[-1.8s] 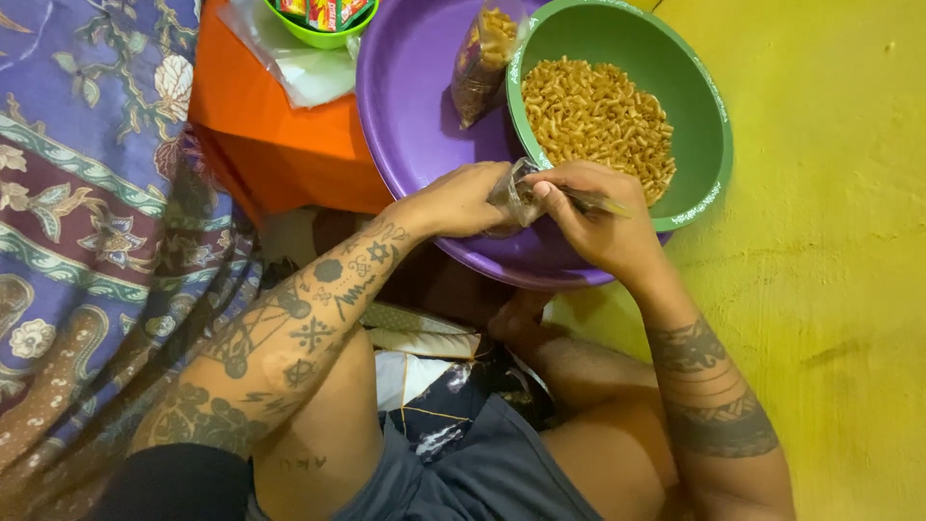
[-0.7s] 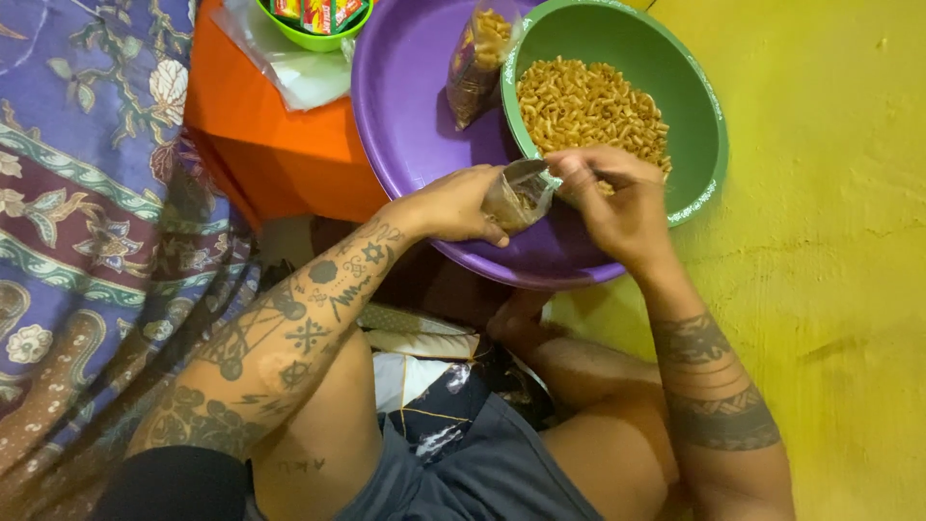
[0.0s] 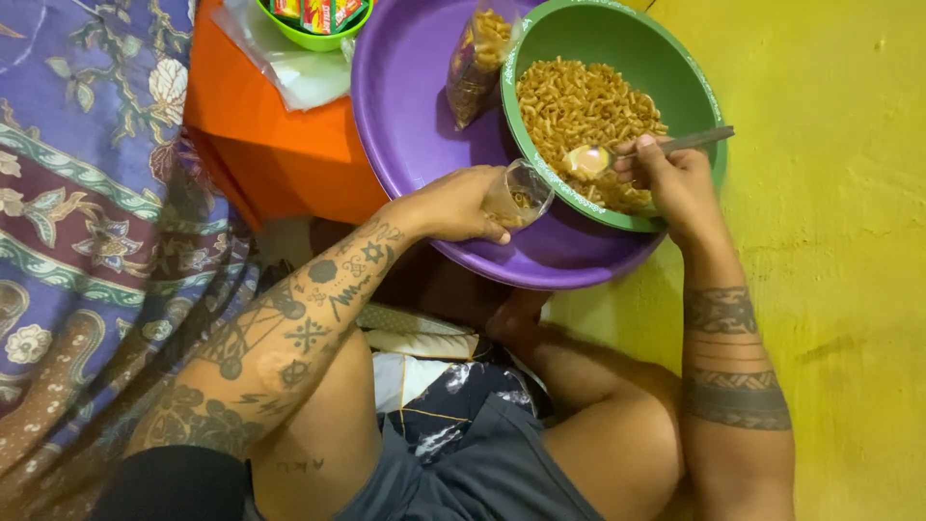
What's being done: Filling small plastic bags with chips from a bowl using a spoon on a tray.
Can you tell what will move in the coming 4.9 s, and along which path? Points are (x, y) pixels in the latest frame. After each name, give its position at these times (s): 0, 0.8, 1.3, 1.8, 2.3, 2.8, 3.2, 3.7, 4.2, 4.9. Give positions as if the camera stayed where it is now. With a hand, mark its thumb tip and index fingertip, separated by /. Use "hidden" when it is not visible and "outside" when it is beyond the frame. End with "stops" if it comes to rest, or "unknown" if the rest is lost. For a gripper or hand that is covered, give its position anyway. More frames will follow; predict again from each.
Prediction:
small clear plastic bag of chips: (519, 197) (517, 191) (510, 199) (506, 210) (502, 205) (499, 198) (510, 194) (512, 189) stops
metal spoon: (647, 149) (618, 148) (543, 193) (541, 193) (547, 184) (543, 195) (590, 157) (625, 153) stops
left hand: (503, 244)/(506, 193) (516, 226)/(500, 189) (503, 209)/(504, 186) (510, 195)/(511, 198) (511, 173)/(518, 184) (493, 237)/(499, 163) (500, 233)/(501, 174) (498, 231)/(505, 180) (496, 225)/(503, 178) (497, 220)/(505, 175)
right hand: (646, 136)/(627, 148) (614, 133)/(589, 149) (529, 196)/(518, 188) (528, 196)/(517, 188) (533, 187)/(524, 177) (529, 196)/(520, 187) (578, 142)/(564, 147) (614, 144)/(607, 153) (605, 150)/(598, 181) (608, 151)/(597, 173)

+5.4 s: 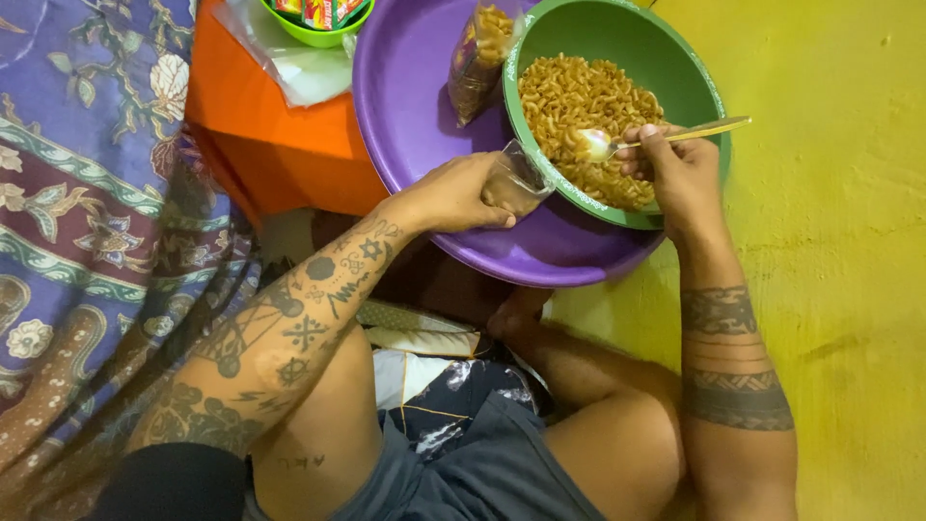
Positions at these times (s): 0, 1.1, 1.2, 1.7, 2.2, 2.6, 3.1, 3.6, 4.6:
small clear plastic bag of chips: (515, 182) (509, 191) (510, 196) (508, 195) (506, 194) (508, 192) (507, 194) (500, 201) (500, 216)
metal spoon: (658, 137) (546, 186) (548, 192) (550, 190) (546, 193) (547, 189) (552, 190) (533, 196) (539, 198)
left hand: (505, 224)/(511, 175) (520, 215)/(514, 188) (517, 217)/(515, 186) (502, 242)/(508, 181) (504, 235)/(509, 183) (507, 234)/(509, 186) (513, 228)/(510, 188) (516, 232)/(510, 197) (498, 184)/(502, 165)
right hand: (653, 129)/(631, 135) (536, 191)/(526, 183) (534, 195)/(520, 185) (532, 196)/(520, 185) (529, 192)/(518, 184) (533, 190)/(523, 180) (535, 188)/(526, 181) (523, 202)/(510, 187) (523, 206)/(518, 194)

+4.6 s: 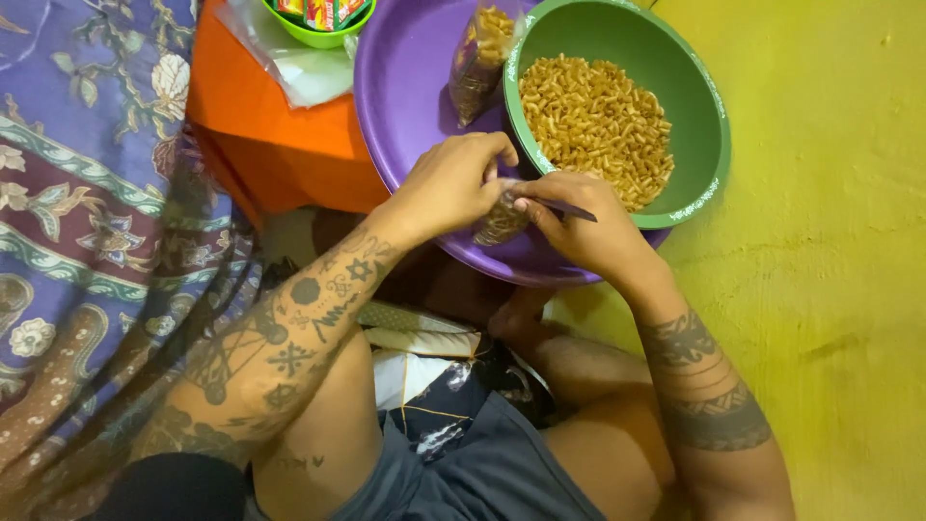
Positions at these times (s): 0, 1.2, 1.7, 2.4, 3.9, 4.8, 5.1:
metal spoon: (540, 200) (532, 183) stops
left hand: (499, 185)/(503, 166) (490, 178)/(505, 165) (493, 175)/(511, 164) (497, 177)/(521, 167) (502, 174)/(528, 165) stops
right hand: (524, 208)/(519, 195) (529, 198)/(519, 173) (533, 179)/(527, 177) (532, 182)/(526, 186) stops

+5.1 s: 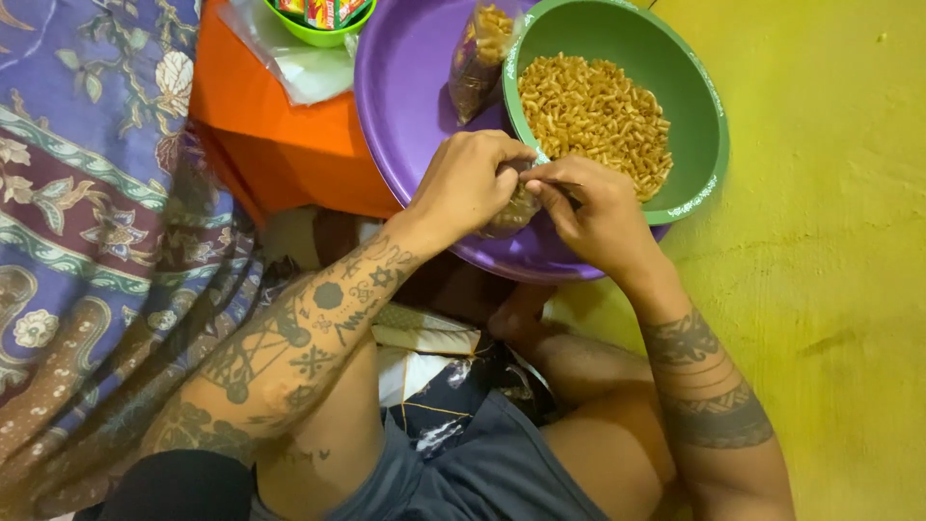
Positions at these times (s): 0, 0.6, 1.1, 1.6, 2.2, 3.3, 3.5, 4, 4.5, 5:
metal spoon: (540, 178) (536, 185) (537, 176) (535, 184) (542, 173) (534, 187) (545, 171) (535, 201) (530, 197) (523, 195)
left hand: (506, 170)/(534, 160) (502, 167)/(529, 158) (502, 164)/(531, 155) (499, 164)/(528, 153) (501, 164)/(531, 155) (499, 164)/(529, 154) (501, 162)/(529, 152) (502, 161)/(531, 135) (457, 202)/(478, 173) (500, 248)/(516, 194)
right hand: (534, 184)/(529, 185) (532, 186)/(527, 195) (536, 181)/(527, 186) (529, 187)/(522, 195) (539, 178)/(535, 188) (527, 190)/(525, 195) (542, 177)/(530, 168) (523, 205)/(519, 203) (523, 205)/(520, 205) (520, 206)/(510, 197)

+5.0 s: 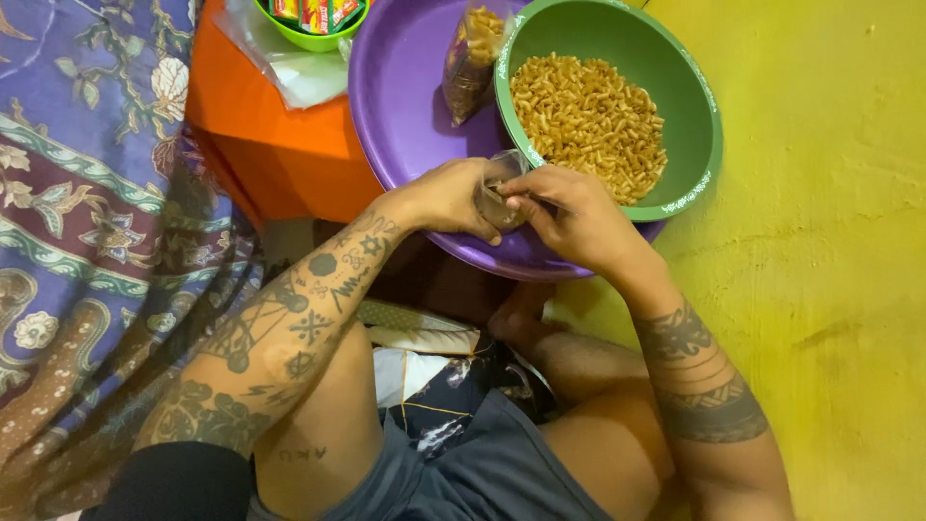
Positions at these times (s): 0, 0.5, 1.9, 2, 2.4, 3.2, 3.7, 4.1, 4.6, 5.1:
small clear plastic bag of chips: (501, 192) (509, 188) (485, 154) (493, 160) (518, 179) (529, 159) (503, 163) (483, 168) (486, 168) (483, 160)
metal spoon: (518, 192) (636, 133) (687, 139) (687, 137) (628, 144) (579, 127) (550, 112) (538, 130) (541, 147) (536, 142)
left hand: (497, 246)/(512, 194) (493, 246)/(517, 188) (485, 202)/(500, 157) (489, 211)/(504, 171) (501, 229)/(513, 194) (523, 201)/(521, 168) (508, 218)/(508, 188) (486, 215)/(499, 171) (492, 204)/(492, 174) (493, 199)/(493, 163)
right hand: (515, 203)/(505, 195) (641, 114)/(609, 114) (696, 125)/(662, 136) (699, 117)/(666, 131) (615, 123)/(587, 147) (581, 119)/(571, 119) (543, 104)/(534, 116) (531, 128)/(517, 128) (522, 152)/(513, 140) (520, 151)/(507, 145)

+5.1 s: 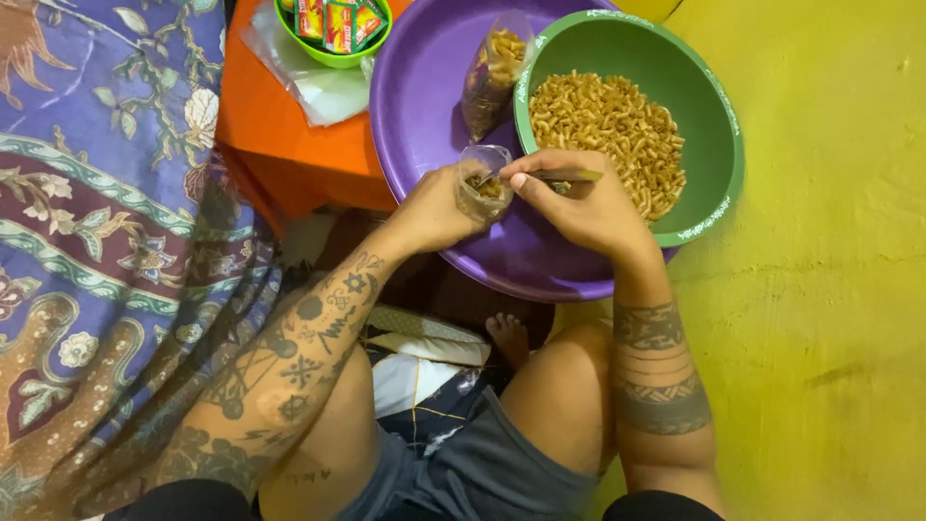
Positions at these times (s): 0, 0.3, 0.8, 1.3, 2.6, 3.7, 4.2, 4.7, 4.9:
small clear plastic bag of chips: (483, 187) (484, 191) (479, 197) (485, 197) (494, 202) (499, 210) (507, 207) stops
metal spoon: (531, 177) (536, 184) (515, 179) (522, 191) (661, 124) (669, 159) (639, 159) (544, 199) (534, 205)
left hand: (492, 226)/(494, 190) (493, 229)/(495, 193) (498, 237)/(496, 195) (498, 241)/(501, 206) (489, 243)/(501, 195) (500, 259)/(510, 212) (512, 250)/(506, 208) (509, 229)/(500, 201) (507, 233)/(499, 200)
right hand: (514, 185)/(503, 178) (515, 187)/(506, 178) (498, 190)/(489, 183) (503, 200)/(491, 190) (675, 111)/(647, 117) (678, 146)/(651, 157) (646, 137)/(622, 154) (535, 198)/(524, 197) (525, 214)/(512, 208)

